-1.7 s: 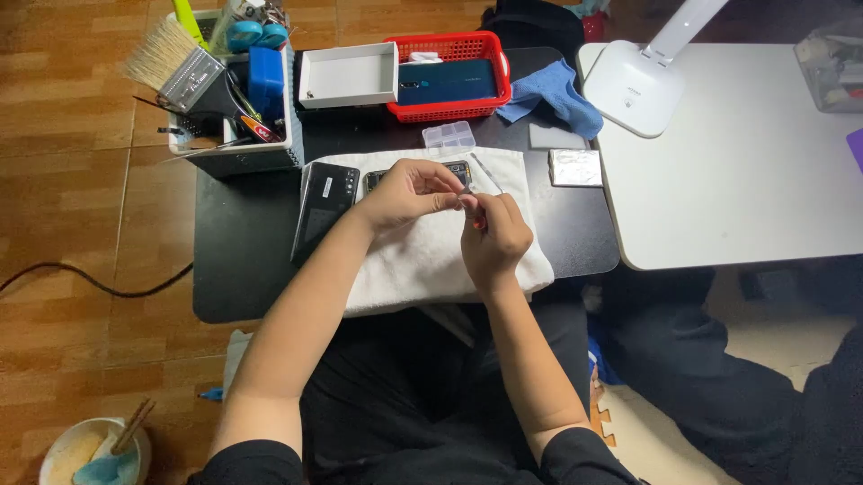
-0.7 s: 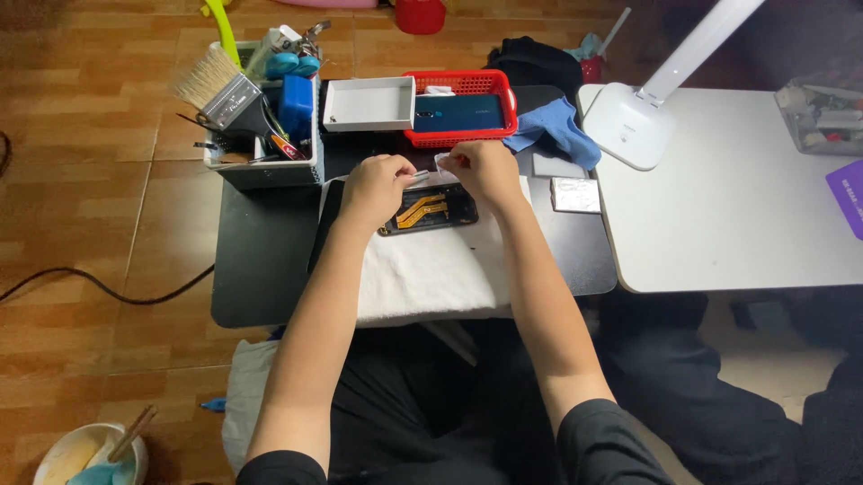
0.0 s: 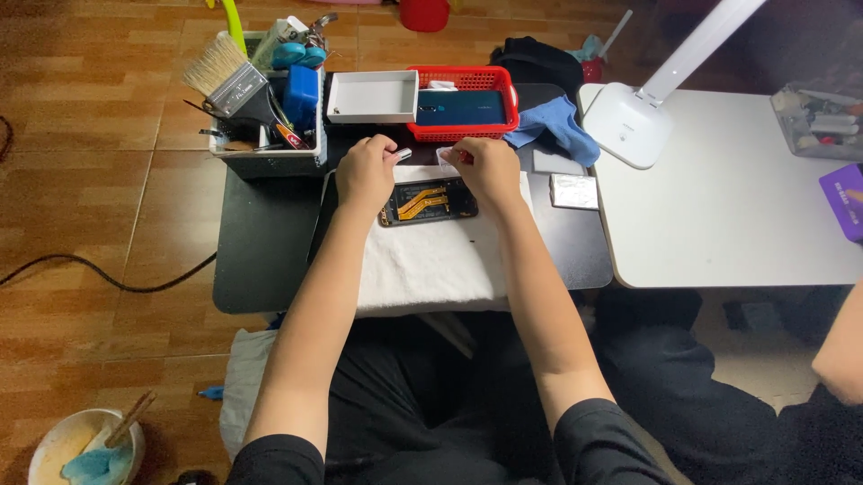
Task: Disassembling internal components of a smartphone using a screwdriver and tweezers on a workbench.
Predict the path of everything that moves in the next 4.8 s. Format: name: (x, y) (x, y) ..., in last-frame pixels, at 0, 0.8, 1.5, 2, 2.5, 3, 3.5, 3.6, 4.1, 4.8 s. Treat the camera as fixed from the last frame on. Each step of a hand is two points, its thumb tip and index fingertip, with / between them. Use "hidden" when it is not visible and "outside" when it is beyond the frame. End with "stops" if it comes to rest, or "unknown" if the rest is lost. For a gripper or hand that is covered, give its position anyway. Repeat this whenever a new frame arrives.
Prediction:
red precision screwdriver: (465, 158) (469, 154) (468, 154) (468, 151) (522, 133) (469, 157) (476, 152) (477, 151) (485, 147) (485, 147)
small silver metal bar: (401, 155) (402, 153) (404, 153) (405, 150) (408, 153) (411, 150) (410, 154) (412, 155) (441, 170) (441, 170)
left hand: (393, 156)/(394, 149) (394, 157)/(396, 150) (395, 156)/(396, 149) (395, 156)/(397, 150) (414, 165)/(404, 152) (432, 186)/(429, 178) (407, 162)/(407, 154) (408, 161)/(406, 156) (438, 178)/(442, 169) (436, 173)/(440, 168)
right hand: (448, 156)/(450, 153) (450, 153)/(453, 150) (446, 152)/(456, 150) (447, 143)/(460, 151) (554, 105)/(516, 124) (480, 117)/(472, 148) (502, 110)/(482, 140) (505, 109)/(486, 139) (518, 107)/(502, 134) (515, 108)/(500, 130)

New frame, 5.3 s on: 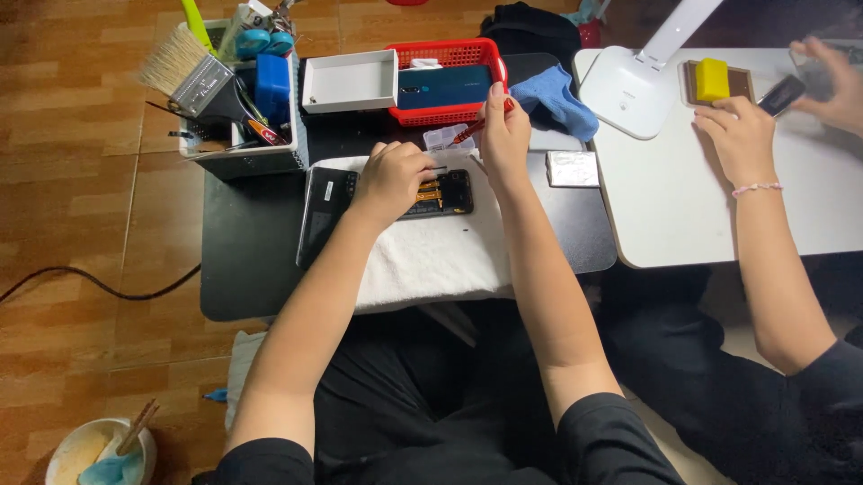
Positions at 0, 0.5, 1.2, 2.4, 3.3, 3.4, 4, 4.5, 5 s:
red precision screwdriver: (472, 129) (470, 130) (457, 148) (453, 151) (448, 141) (451, 148) stops
small silver metal bar: (436, 168) (440, 157) (405, 140) (399, 155) (397, 154) (397, 148) (424, 169) (422, 168) (413, 145)
left hand: (431, 171)/(435, 167) (432, 162)/(433, 154) (399, 146)/(401, 141) (405, 158)/(407, 150) (405, 157)/(404, 151) (404, 155)/(403, 142) (428, 171)/(431, 165) (426, 165)/(428, 163) (408, 132)/(408, 157)
right hand: (496, 85)/(483, 116) (499, 85)/(485, 114) (463, 100)/(458, 136) (453, 107)/(452, 138) (432, 132)/(430, 94) (441, 130)/(448, 82) (443, 124)/(445, 91) (437, 120)/(442, 98) (450, 124)/(442, 99)

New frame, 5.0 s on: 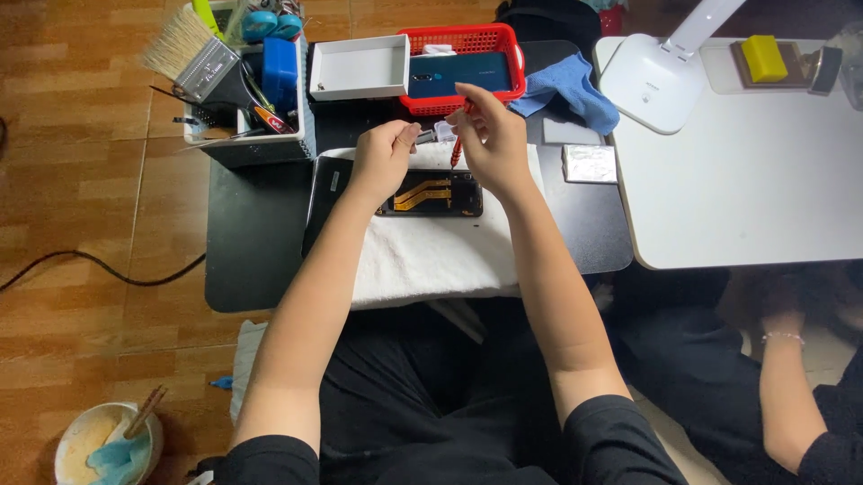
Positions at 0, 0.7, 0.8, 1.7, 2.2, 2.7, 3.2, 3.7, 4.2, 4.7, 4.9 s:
red precision screwdriver: (458, 143) (471, 140) (471, 140) (467, 142) (472, 139) (465, 143) (464, 143) (481, 138) (490, 131) (499, 144) (475, 123)
small silver metal bar: (423, 136) hidden hidden hidden hidden (410, 152) (409, 154) (411, 159) (448, 163) (450, 135) (439, 122)
left hand: (418, 123)/(417, 148) (424, 155)/(424, 153) (422, 159)/(423, 156) (429, 141)/(422, 143) (453, 132)/(444, 131) (436, 173)/(415, 145) (435, 172)/(415, 143) (422, 162)/(426, 157) (456, 172)/(456, 164) (452, 136)/(456, 132) (438, 115)/(439, 112)
right hand: (462, 116)/(455, 88) (481, 97)/(478, 81) (482, 97)/(478, 81) (478, 101)/(471, 87) (483, 95)/(479, 78) (472, 105)/(466, 89) (470, 107)/(464, 91) (503, 93)/(498, 84) (520, 86)/(511, 79) (496, 89)/(491, 96) (457, 122)/(449, 120)

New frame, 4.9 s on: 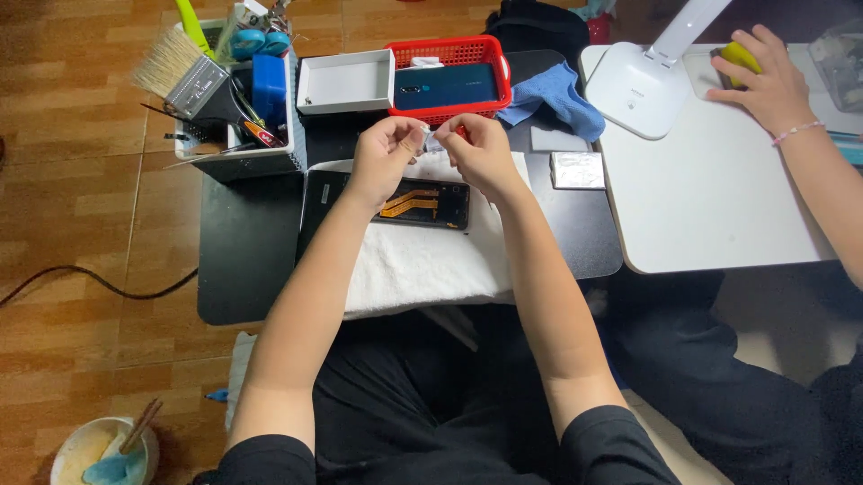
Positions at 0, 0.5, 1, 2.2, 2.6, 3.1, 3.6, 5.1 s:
red precision screwdriver: (461, 133) (456, 140) (482, 126) (469, 140) (473, 142) (486, 139) (479, 150) (473, 156)
opened smartphone with orange flex cables: (418, 202) (418, 202) (418, 202) (413, 115) (410, 130) (398, 120) (430, 208) (411, 208)
small silver metal bar: (426, 133) (413, 125) (395, 148) hidden hidden hidden (383, 142) (383, 142)
left hand: (424, 127)/(425, 123) (419, 124)/(418, 117) (408, 154)/(404, 140) (392, 113)/(388, 86) (394, 110)/(387, 101) (370, 107)/(353, 95) (429, 188)/(428, 194) (416, 190)/(416, 188)
right hand: (443, 133)/(435, 131) (442, 138)/(436, 132) (466, 112)/(464, 119) (430, 129)/(443, 143) (431, 135)/(429, 137) (445, 121)/(444, 131) (439, 153)/(447, 175) (485, 90)/(466, 141)

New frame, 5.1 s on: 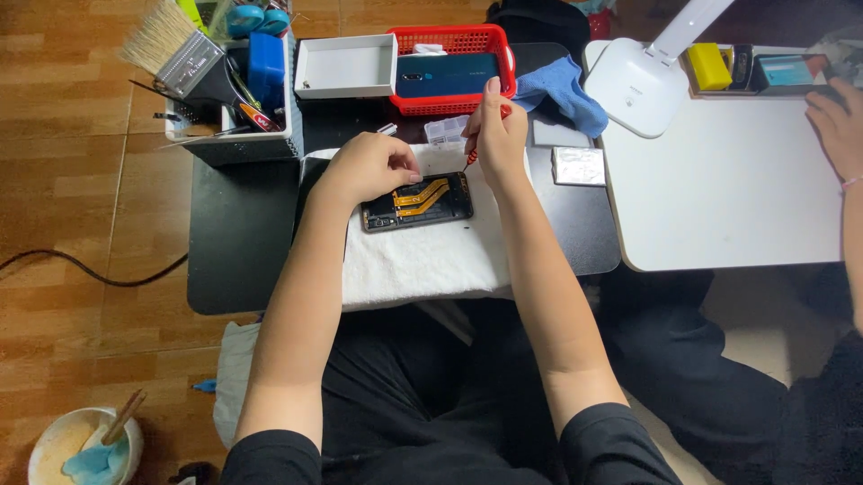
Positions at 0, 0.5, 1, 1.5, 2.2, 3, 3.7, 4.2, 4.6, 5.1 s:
red precision screwdriver: (476, 148) (469, 128) (470, 135) (463, 154) (467, 121) (408, 140) (414, 153) (407, 127) (480, 103) (465, 110)
left hand: (418, 181)/(418, 180) (415, 180)/(419, 180) (418, 180)/(420, 173) (414, 176)/(412, 174) (413, 170)/(406, 170) (413, 172)/(405, 170) (393, 145)/(389, 143) (421, 127)/(410, 118) (437, 177)/(431, 159) (426, 166)/(429, 166)
right hand: (492, 81)/(471, 133) (441, 113)/(469, 120) (444, 111)/(454, 95) (450, 110)/(453, 97) (448, 109)/(452, 86) (462, 108)/(454, 113) (457, 113)/(448, 116) (424, 139)/(426, 121) (474, 101)/(477, 116) (457, 116)/(465, 126)

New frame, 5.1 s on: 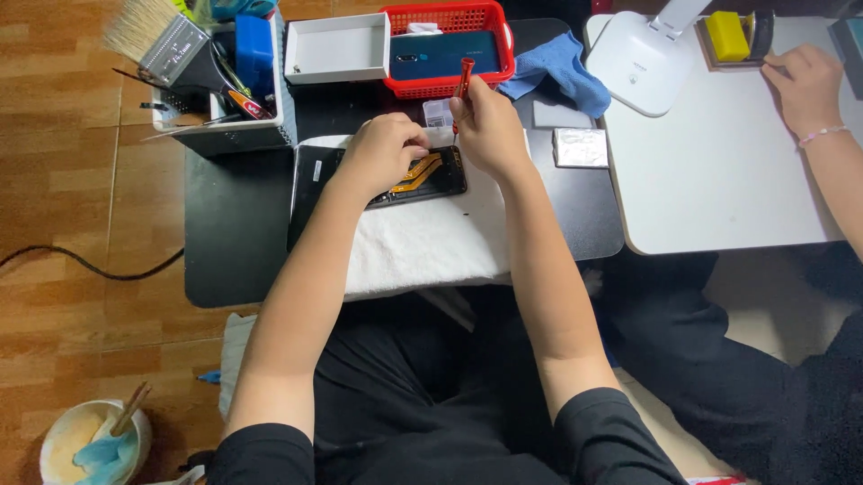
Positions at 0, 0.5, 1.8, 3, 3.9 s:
red precision screwdriver: (462, 92) (459, 92) (452, 103) (457, 116) (460, 117)
right hand: (454, 98)/(463, 109) (451, 99)/(456, 106) (452, 116)/(434, 73) (466, 86)/(451, 61) (452, 88)/(458, 55)

